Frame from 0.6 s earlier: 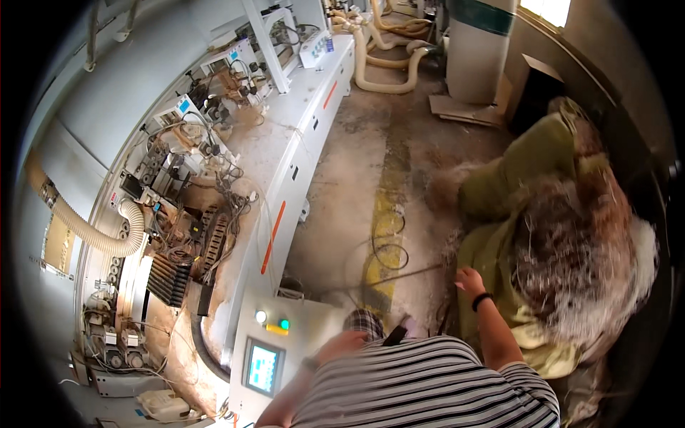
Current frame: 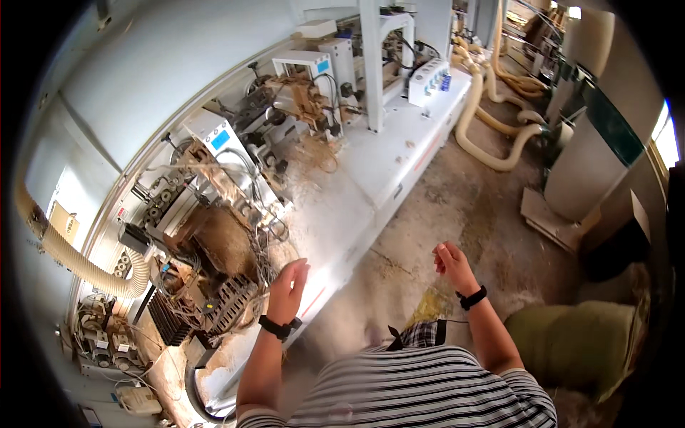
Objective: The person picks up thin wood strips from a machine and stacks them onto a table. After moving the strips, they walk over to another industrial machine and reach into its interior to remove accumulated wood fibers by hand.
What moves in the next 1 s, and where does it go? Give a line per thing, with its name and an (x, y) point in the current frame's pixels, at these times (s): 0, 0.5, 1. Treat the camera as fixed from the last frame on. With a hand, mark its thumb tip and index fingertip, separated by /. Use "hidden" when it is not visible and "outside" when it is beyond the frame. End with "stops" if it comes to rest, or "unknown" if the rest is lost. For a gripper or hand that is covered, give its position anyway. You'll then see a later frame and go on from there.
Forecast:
left hand: (303, 272)/(303, 264) (348, 202)/(338, 187) (344, 178)/(343, 170)
right hand: (441, 242)/(435, 252) (290, 104)/(286, 115) (259, 50)/(265, 49)

